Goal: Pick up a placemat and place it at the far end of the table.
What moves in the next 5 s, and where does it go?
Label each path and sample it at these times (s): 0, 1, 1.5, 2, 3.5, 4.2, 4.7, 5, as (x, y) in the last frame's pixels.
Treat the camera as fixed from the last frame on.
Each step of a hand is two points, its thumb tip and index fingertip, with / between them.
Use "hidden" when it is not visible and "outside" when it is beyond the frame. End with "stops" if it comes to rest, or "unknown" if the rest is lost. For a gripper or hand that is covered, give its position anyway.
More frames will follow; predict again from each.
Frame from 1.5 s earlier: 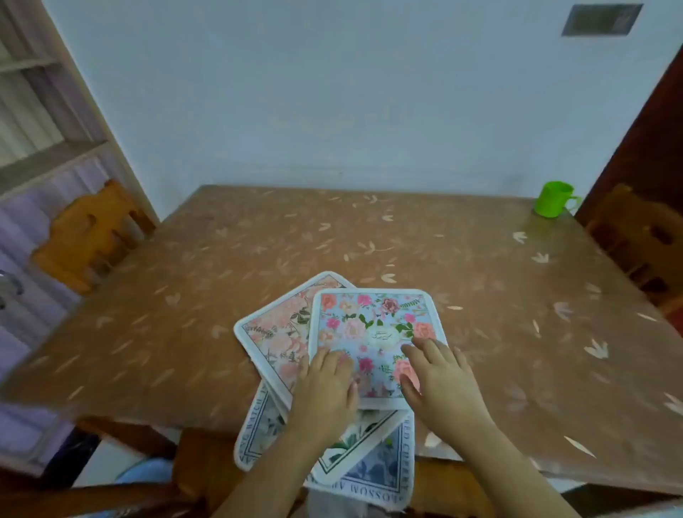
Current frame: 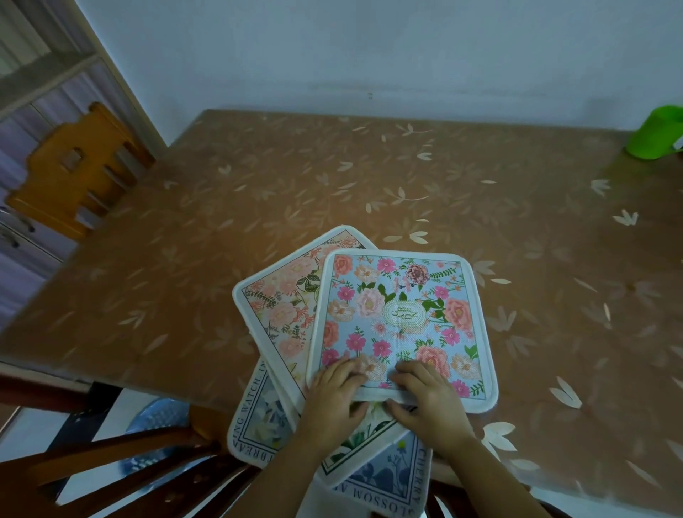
blue placemat with pink flowers: (403, 316) (401, 336) (399, 432) outside hidden outside outside outside
left hand: (369, 396)/(368, 371) (368, 383)/(371, 373) (365, 455)/(369, 442) outside unknown
right hand: (388, 408)/(391, 382) (404, 392)/(401, 384) (408, 466)/(402, 457) outside unknown

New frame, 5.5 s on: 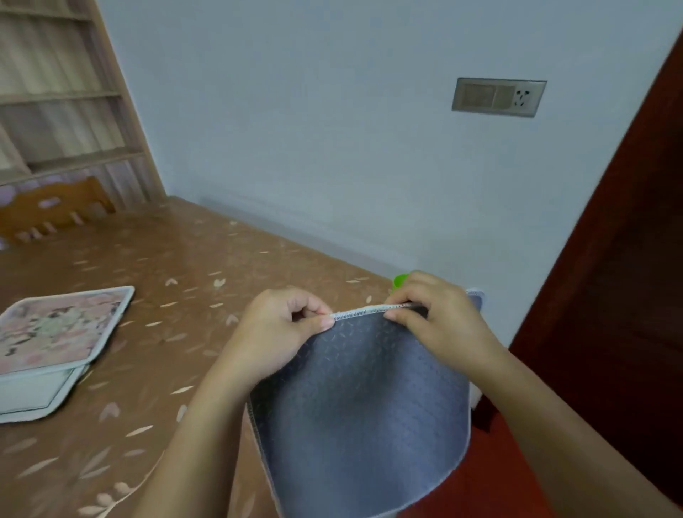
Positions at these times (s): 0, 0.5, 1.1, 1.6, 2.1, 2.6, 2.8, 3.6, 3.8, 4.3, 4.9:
blue placemat with pink flowers: (365, 406) (288, 344) (254, 309) (243, 276) (278, 341) (279, 342) (278, 342) (280, 350) (279, 353) (275, 359) (272, 372)
left hand: (331, 318)/(331, 324) (245, 284)/(247, 284) (208, 275)/(208, 276) (222, 290)/(222, 288) (291, 395)/(289, 392) (296, 400)/(295, 397) (292, 404)/(291, 400) (316, 388)/(314, 383) (308, 398)/(308, 393) (309, 391)/(308, 388) (293, 423)/(293, 416)
right hand: (387, 310)/(385, 309) (288, 267)/(286, 268) (245, 259)/(245, 258) (252, 265)/(251, 262) (315, 370)/(314, 366) (327, 374)/(325, 367) (337, 365)/(334, 357) (320, 380)/(321, 377) (325, 380)/(324, 374) (312, 391)/(312, 385) (317, 386)/(316, 379)

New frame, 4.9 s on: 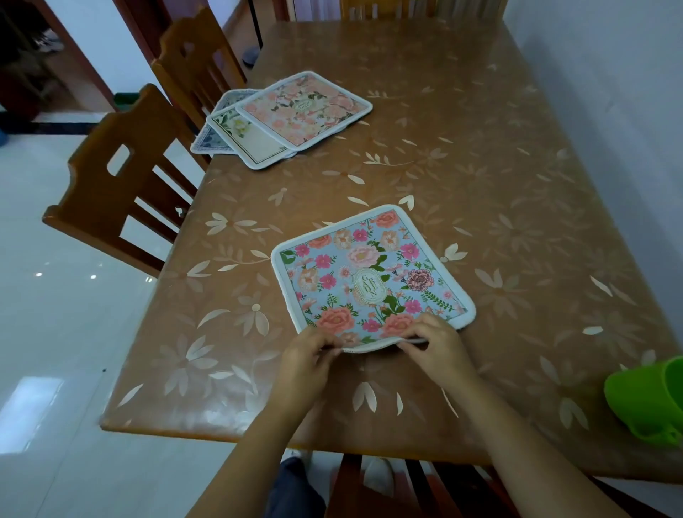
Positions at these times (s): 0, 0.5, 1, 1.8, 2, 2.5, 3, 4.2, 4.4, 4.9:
blue placemat with pink flowers: (369, 286) (372, 277) (415, 240) (431, 261) (422, 286) (421, 290) (421, 299) (422, 323) stops
left hand: (336, 349)/(340, 346) (336, 293)/(334, 288) (352, 200)/(350, 199) (375, 283)/(378, 279) (372, 349)/(375, 344) (374, 364)/(375, 352) (369, 379)/(370, 371) (362, 411)/(360, 403) (363, 409)/(359, 390) (386, 361)/(381, 325)
right hand: (399, 345)/(404, 338) (414, 300)/(412, 294) (487, 222)/(490, 219) (482, 288)/(486, 282) (468, 351)/(471, 346) (464, 368)/(467, 361) (458, 381)/(465, 377) (478, 415)/(482, 410) (471, 413)/(477, 395) (429, 370)/(440, 330)

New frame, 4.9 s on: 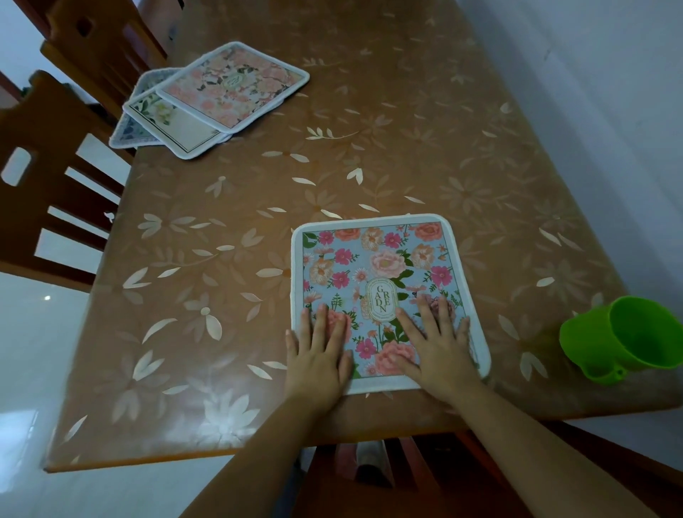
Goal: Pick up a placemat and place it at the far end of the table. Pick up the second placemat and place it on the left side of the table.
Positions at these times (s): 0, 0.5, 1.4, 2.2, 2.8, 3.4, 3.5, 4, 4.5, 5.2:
left hand: (348, 346)/(339, 310) (355, 276)/(347, 245) (357, 280)/(338, 248) (372, 357)/(353, 314) (263, 405)/(250, 376) outside outside outside outside outside
right hand: (391, 349)/(399, 306) (370, 284)/(369, 246) (397, 286)/(413, 254) (396, 365)/(404, 330) (276, 369)/(277, 337) outside outside outside outside outside

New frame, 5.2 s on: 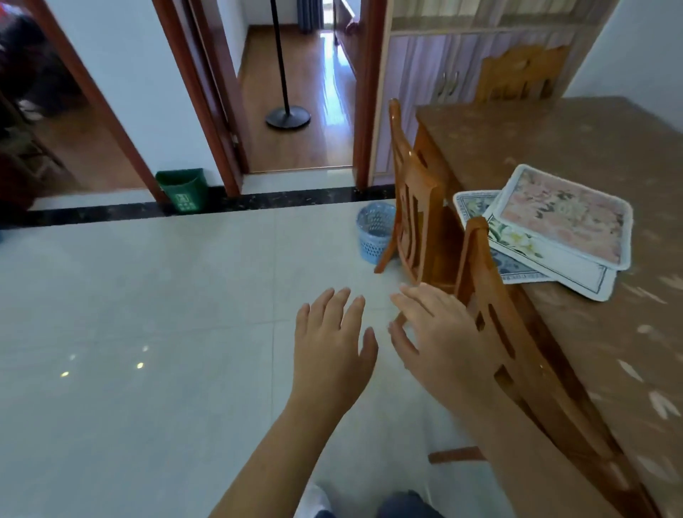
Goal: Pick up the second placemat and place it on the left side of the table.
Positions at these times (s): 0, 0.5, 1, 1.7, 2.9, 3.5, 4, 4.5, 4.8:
peach-pink floral placemat: (565, 211) (565, 211) (565, 211) (565, 211) (564, 206) (552, 190) (500, 150) (416, 101) (394, 86)
left hand: (366, 333)/(356, 304) (405, 247)/(404, 224) (482, 183)/(485, 172) (515, 214)/(521, 209) (523, 226)/(526, 224) (522, 174)/(523, 178) (491, 124)/(495, 122) (405, 60)/(408, 61) (369, 48)/(373, 42)
right hand: (391, 327)/(397, 298) (424, 244)/(434, 224) (494, 192)/(504, 179) (528, 226)/(542, 215) (531, 231)/(546, 226) (546, 189)/(547, 192) (509, 142)/(510, 139) (421, 75)/(418, 72) (381, 52)/(381, 50)

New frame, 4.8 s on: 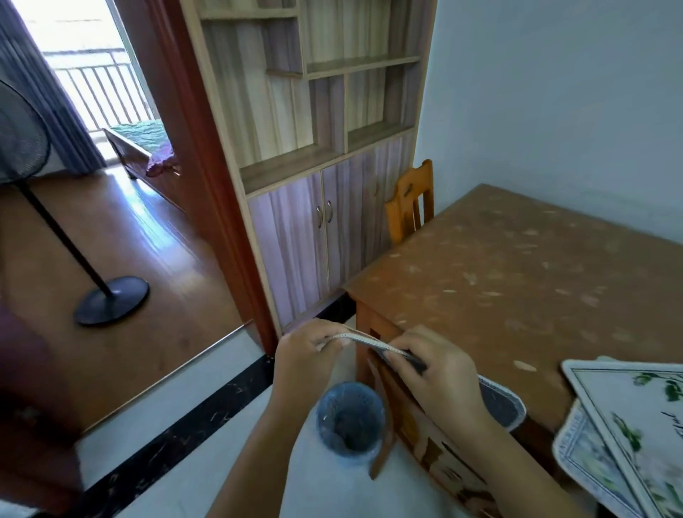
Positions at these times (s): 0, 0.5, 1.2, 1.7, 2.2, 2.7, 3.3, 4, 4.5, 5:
peach-pink floral placemat: (400, 360) (309, 309) (295, 239) (321, 218) (373, 211) (414, 196) (458, 165) (526, 185) (494, 228) (494, 218)
left hand: (343, 339)/(354, 335) (270, 272)/(275, 269) (270, 211)/(271, 208) (311, 190)/(312, 187) (392, 173)/(392, 172) (447, 164)/(447, 162) (503, 152)/(503, 149) (515, 191)/(519, 191) (464, 221)/(465, 220) (454, 218)/(456, 216)
right hand: (388, 352)/(388, 352) (302, 270)/(304, 270) (291, 212)/(293, 209) (323, 193)/(323, 189) (400, 181)/(401, 181) (452, 167)/(454, 169) (501, 164)/(499, 157) (508, 201)/(510, 203) (455, 231)/(455, 233) (454, 233)/(453, 234)

